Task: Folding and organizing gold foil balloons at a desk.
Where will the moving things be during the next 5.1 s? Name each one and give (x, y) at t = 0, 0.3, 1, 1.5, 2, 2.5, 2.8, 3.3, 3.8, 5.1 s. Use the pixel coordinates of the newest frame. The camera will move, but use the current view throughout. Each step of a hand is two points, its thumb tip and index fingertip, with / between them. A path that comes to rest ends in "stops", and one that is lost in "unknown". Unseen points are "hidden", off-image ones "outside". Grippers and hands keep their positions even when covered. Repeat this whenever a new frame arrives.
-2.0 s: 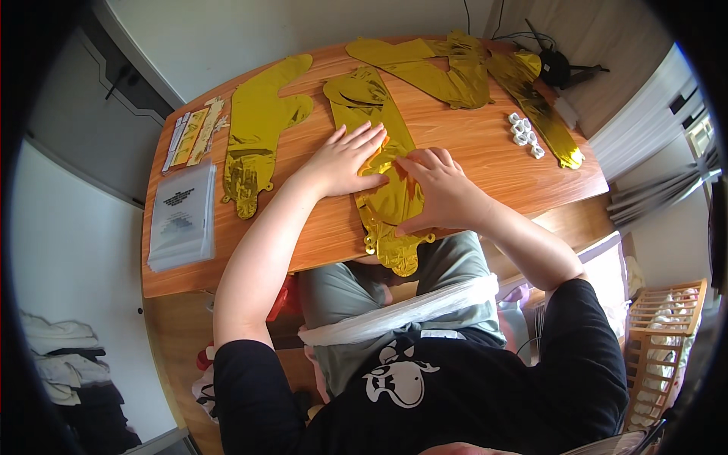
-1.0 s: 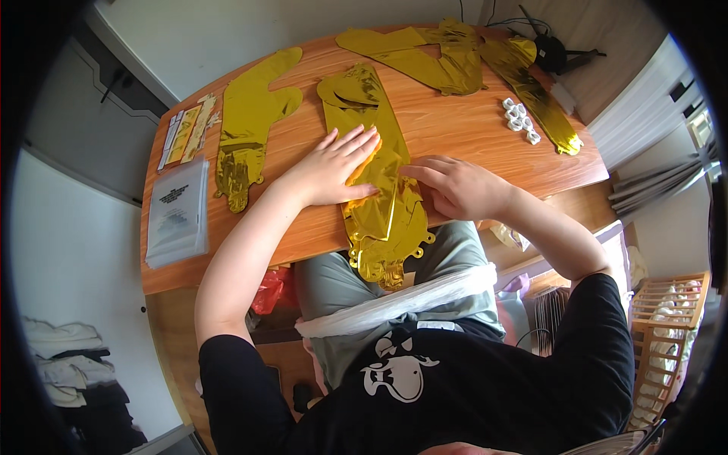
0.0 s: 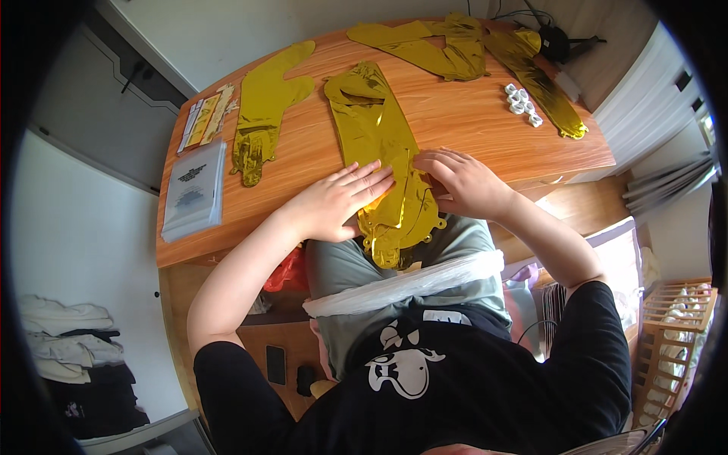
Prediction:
gold foil balloon: (383, 159) (384, 158) (382, 159) (383, 160) (383, 160) (382, 163) (382, 162) (383, 164) (375, 130) (372, 130)
left hand: (351, 225)/(391, 178) (348, 215)/(390, 178) (349, 215)/(390, 179) (346, 216)/(390, 173) (342, 211)/(392, 184) (342, 213)/(391, 191) (350, 214)/(395, 182) (349, 210)/(362, 195) (357, 190)/(352, 184) (350, 188)/(334, 168)
right hand: (437, 196)/(414, 163) (438, 197)/(425, 174) (438, 201)/(419, 182) (441, 206)/(427, 192) (430, 204)/(417, 188) (425, 210)/(404, 194) (421, 208)/(406, 192) (423, 207)/(407, 189) (411, 182)/(408, 172) (394, 159)/(403, 158)

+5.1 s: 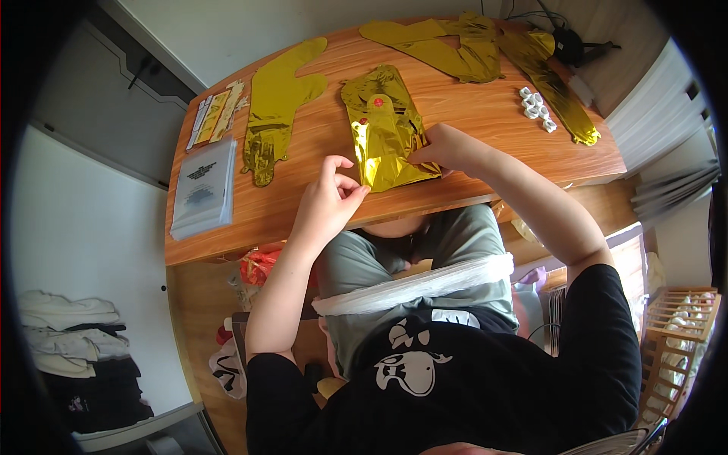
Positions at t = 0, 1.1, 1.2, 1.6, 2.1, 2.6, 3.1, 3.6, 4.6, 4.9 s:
gold foil balloon: (387, 131) (386, 128) (384, 128) (386, 128) (386, 129) (385, 129) (396, 149) (408, 160) (406, 170) (407, 176)
left hand: (364, 189)/(348, 168) (405, 225)/(390, 184) (405, 223)/(390, 184) (415, 222)/(393, 185) (419, 222)/(394, 186) (422, 220)/(401, 185) (395, 235)/(380, 209) (380, 239)/(389, 231) (377, 210)/(382, 166) (379, 221)/(387, 177)
right hand: (409, 161)/(417, 160) (409, 159)/(417, 159) (408, 159)/(415, 158) (440, 180)/(444, 145) (436, 175)/(439, 152) (440, 177)/(445, 168) (458, 211)/(453, 201) (467, 223)/(468, 220) (452, 204)/(430, 166) (450, 203)/(431, 173)

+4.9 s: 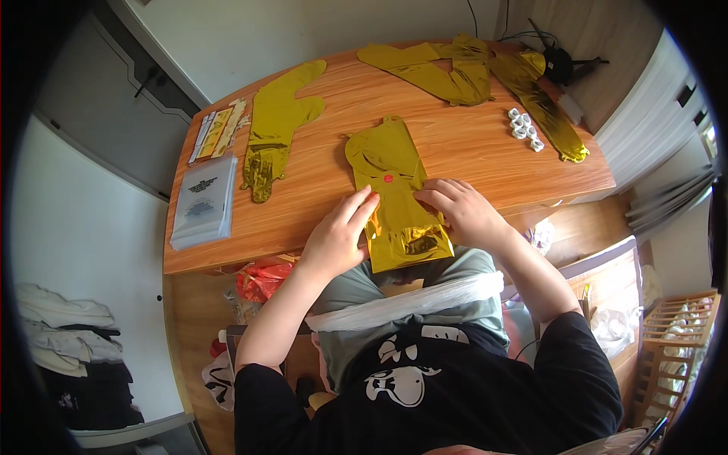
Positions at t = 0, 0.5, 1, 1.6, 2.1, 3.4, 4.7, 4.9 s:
gold foil balloon: (397, 197) (397, 203) (397, 204) (398, 204) (395, 195) (385, 171) (393, 170) (392, 169)
left hand: (370, 240)/(378, 198) (363, 236)/(376, 208) (364, 230)/(376, 211) (355, 236)/(378, 210) (360, 230)/(376, 208) (364, 199)/(347, 195) (400, 204)/(399, 154) unknown
right hand: (438, 223)/(419, 194) (441, 225)/(421, 202) (438, 224)/(422, 209) (434, 227)/(419, 213) (431, 222)/(418, 206) (415, 181)/(426, 140) (430, 193)/(426, 149) (432, 198)/(429, 157)

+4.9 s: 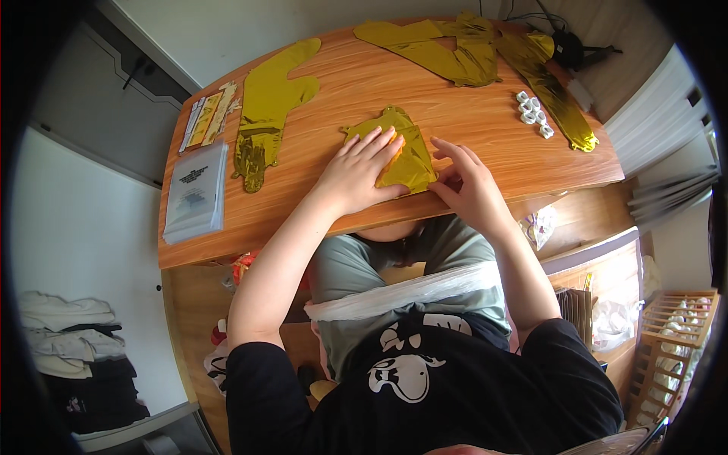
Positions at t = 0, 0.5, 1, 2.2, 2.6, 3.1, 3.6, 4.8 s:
gold foil balloon: (394, 154) (396, 154) (389, 150) (375, 160) (378, 153) (372, 162) (374, 169) (395, 157)
right hand: (437, 184)/(434, 141) (444, 180)/(437, 147) (372, 156)/(373, 120) (370, 173)/(365, 142) (387, 151)/(376, 128) (384, 152)/(373, 129) (384, 151)/(372, 128) (459, 192)/(446, 179)

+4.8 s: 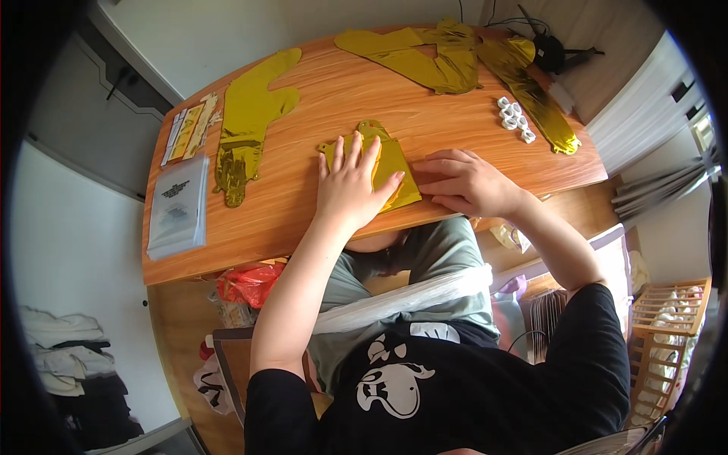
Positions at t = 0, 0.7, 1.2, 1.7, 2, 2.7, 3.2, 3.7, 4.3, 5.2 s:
gold foil balloon: (375, 168) (378, 168) (376, 167) (376, 170) (370, 173) (368, 173) (360, 174) stops
long yellow snack packet: hidden hidden hidden hidden hidden hidden (609, 291) (572, 291) (573, 248) (265, 317)
right hand: (441, 201)/(428, 189) (442, 212)/(424, 196) (440, 207)/(423, 193) (413, 203)/(392, 143) (414, 203)/(393, 142) (415, 203)/(389, 142) (495, 220)/(495, 180) (568, 292)/(572, 297) (564, 261)/(569, 260) (259, 288)/(262, 283)

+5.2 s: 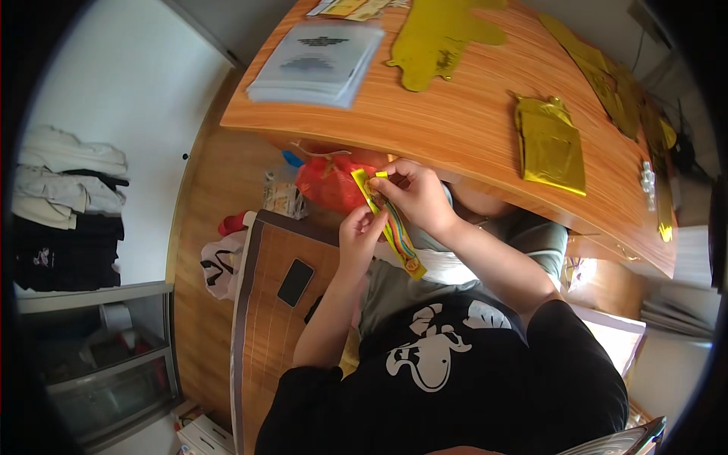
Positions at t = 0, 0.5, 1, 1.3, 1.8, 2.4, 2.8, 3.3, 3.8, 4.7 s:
long yellow snack packet: (389, 224) (345, 215) (342, 210) (343, 201) (360, 200) (361, 205) (379, 216) (392, 216) (396, 217) (459, 362)
left hand: (383, 210)/(386, 208) (337, 192)/(345, 198) (324, 188)/(334, 190) (327, 188)/(335, 187) (366, 218)/(355, 201) (375, 224)/(365, 203) (391, 232)/(386, 220) (399, 232)/(395, 222) (400, 237)/(396, 224) (374, 360)/(380, 361)
right hand: (374, 188)/(378, 184) (361, 221)/(361, 216) (372, 239)/(373, 234) (378, 232)/(390, 227) (408, 217)/(430, 218) (415, 235)/(422, 218) (425, 234)/(421, 222) (428, 229)/(422, 217) (435, 228)/(427, 220) (428, 351)/(451, 352)

